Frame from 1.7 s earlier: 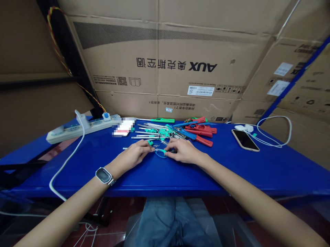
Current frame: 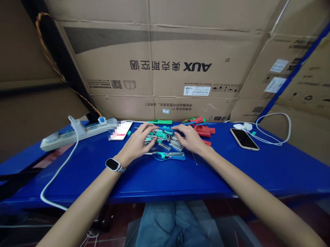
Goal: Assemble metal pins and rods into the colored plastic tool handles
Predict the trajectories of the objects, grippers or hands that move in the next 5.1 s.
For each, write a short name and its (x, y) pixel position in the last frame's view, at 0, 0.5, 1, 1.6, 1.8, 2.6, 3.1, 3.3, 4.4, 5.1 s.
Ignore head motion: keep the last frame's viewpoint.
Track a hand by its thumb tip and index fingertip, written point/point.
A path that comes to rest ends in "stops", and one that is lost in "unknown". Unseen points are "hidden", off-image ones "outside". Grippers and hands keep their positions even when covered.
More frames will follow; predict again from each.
blue plastic handle cover half: (167, 129) (168, 145) (166, 150) (166, 155) (166, 155) (169, 156) stops
small screwdriver with translucent purple handle: (193, 155) hidden hidden hidden hidden hidden hidden hidden hidden (190, 148)
left hand: (157, 139)/(160, 129) (162, 151)/(162, 140) (156, 143)/(156, 142) (155, 142)/(154, 145) (161, 155)/(159, 149) (166, 162)/(163, 154) (164, 158)/(165, 155) (163, 157)/(164, 155) (165, 162)/(168, 156) (169, 157)/(168, 151)
right hand: (175, 133)/(170, 131) (166, 150)/(162, 141) (166, 155)/(165, 148) (167, 161)/(166, 154) (168, 160)/(167, 154) (169, 159)/(170, 153) (170, 161)/(173, 158) (171, 161)/(170, 158) (178, 154)/(173, 150) (183, 141)/(186, 143)

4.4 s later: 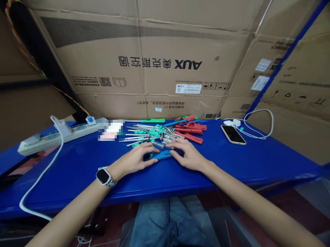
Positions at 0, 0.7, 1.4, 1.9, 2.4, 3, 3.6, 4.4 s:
blue utility lighter body with long metal rod: (159, 156) (159, 156) (150, 158) (150, 158) (150, 158) (150, 158) (160, 155) (157, 157)
blue plastic handle cover half: (163, 155) (163, 154) (155, 156) (155, 156) (155, 156) (155, 156) (165, 153) (161, 156)
small screwdriver with translucent purple handle: hidden (183, 144) (157, 133) (165, 129) (164, 128) (164, 128) (175, 130) (170, 133)
left hand: (158, 159)/(162, 153) (162, 154)/(161, 148) (145, 136)/(143, 144) (152, 143)/(150, 142) (152, 144)/(151, 146) (153, 144)/(151, 148) (173, 158)/(169, 149) (169, 161)/(166, 154)
right hand: (171, 151)/(166, 147) (176, 138)/(179, 140) (154, 135)/(156, 133) (160, 130)/(164, 128) (159, 128)/(164, 127) (159, 129)/(162, 128) (168, 129)/(173, 131) (164, 135)/(169, 136)

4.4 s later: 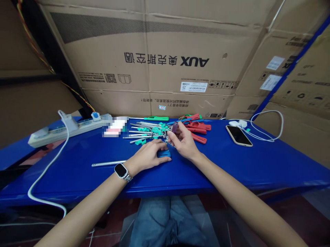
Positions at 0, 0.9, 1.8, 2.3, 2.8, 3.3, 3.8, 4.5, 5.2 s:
blue plastic handle cover half: (164, 154) (157, 154) (157, 154) (157, 154) (163, 154) stops
left hand: (171, 159)/(168, 152) (168, 137)/(167, 131) (174, 128)/(173, 126) (174, 127)/(172, 130) (168, 156)/(167, 153) stops
right hand: (167, 133)/(172, 134) (162, 137)/(167, 137) (167, 134)/(167, 135) (169, 134)/(168, 134) (164, 133)/(162, 124) (160, 125)/(171, 124) (161, 126)/(172, 124) (169, 123)/(167, 123) (168, 125)/(169, 128)

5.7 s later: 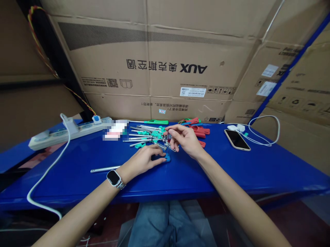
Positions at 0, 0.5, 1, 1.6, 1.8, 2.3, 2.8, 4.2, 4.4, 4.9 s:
blue utility lighter body with long metal rod: (159, 158) (160, 157) (159, 158) (160, 158) (159, 158) (159, 158) (161, 158) (140, 131) (135, 128) (131, 129)
blue plastic handle cover half: (163, 157) (164, 157) (164, 158) (164, 158) (164, 157) (164, 158) (165, 158) (140, 136) (134, 129) (129, 130)
small screwdriver with translucent purple handle: (169, 139) (170, 138) (169, 138) (169, 140) (170, 140) (173, 141) (188, 154) stops
left hand: (167, 160)/(167, 158) (167, 160)/(168, 158) (168, 160)/(167, 159) (167, 160)/(167, 158) (168, 161)/(167, 158) (167, 160)/(168, 158) (168, 163)/(169, 157) (143, 113)/(148, 118) (145, 125)/(145, 129) (141, 126)/(139, 133)
right hand: (169, 130)/(168, 131) (170, 129)/(167, 131) (167, 129)/(164, 128) (165, 131)/(169, 133) (169, 133)/(165, 134) (166, 136)/(168, 133) (178, 143)/(183, 145) (157, 135)/(160, 140) (160, 130)/(160, 133) (156, 130)/(154, 129)

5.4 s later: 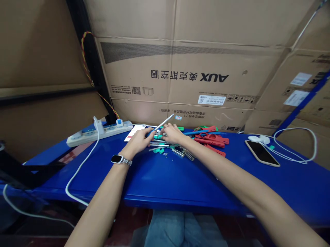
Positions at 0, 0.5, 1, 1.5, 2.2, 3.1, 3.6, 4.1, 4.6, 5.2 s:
blue utility lighter body with long metal rod: (148, 134) (160, 142) (162, 144) (165, 146) (174, 147) (177, 144) (180, 146) (182, 147) (180, 147) (185, 141)
blue plastic handle cover half: (147, 135) (159, 142) (161, 145) (166, 146) (173, 148) (175, 146) (177, 148) (179, 149) (178, 149) (183, 143)
small green plastic collar: hidden hidden (197, 136) (190, 140) (179, 145) (184, 140) (189, 141) hidden hidden (190, 135)
left hand: (157, 132)/(154, 138) (169, 141)/(169, 139) (170, 145)/(169, 145) (172, 147)/(169, 149) (176, 152)/(175, 130) (181, 152)/(182, 131) (177, 154)/(177, 154) (181, 154)/(180, 155) (183, 153)/(181, 156) (181, 151)/(185, 150)
right hand: (162, 138)/(161, 136) (188, 137)/(188, 131) (198, 133)/(199, 135) (192, 140)/(193, 137) (179, 145)/(180, 145) (185, 138)/(186, 142) (190, 134)/(195, 147) (192, 133)/(196, 147) (187, 134)/(193, 148) (174, 146)/(179, 149)

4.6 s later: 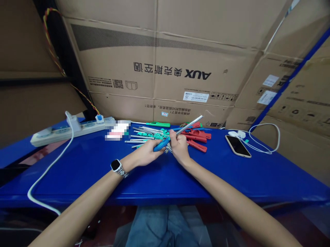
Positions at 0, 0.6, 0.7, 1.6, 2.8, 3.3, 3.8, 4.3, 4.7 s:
blue utility lighter body with long metal rod: (163, 143) (168, 137) (170, 136) (165, 127) (163, 132) (173, 126) (190, 125) (167, 121) (160, 123)
blue plastic handle cover half: (161, 145) (166, 139) (168, 138) (166, 130) (165, 134) (176, 128) (193, 126) (169, 121) (161, 123)
small green plastic collar: hidden (173, 131) (177, 131) (160, 119) (154, 125) (165, 120) (181, 122) (157, 120) (150, 122)
left hand: (166, 149)/(164, 152) (164, 148)/(168, 146) (167, 147)/(169, 144) (161, 109)/(163, 119) (155, 124)/(156, 124) (166, 117)/(164, 121) (163, 118)/(166, 116) (142, 118)/(144, 118) (146, 123)/(149, 125)
right hand: (169, 130)/(175, 144) (157, 142)/(162, 145) (157, 143)/(163, 140) (169, 132)/(165, 141) (169, 136)/(170, 143) (180, 131)/(175, 133) (198, 126)/(193, 124) (171, 123)/(171, 121) (163, 125)/(164, 122)

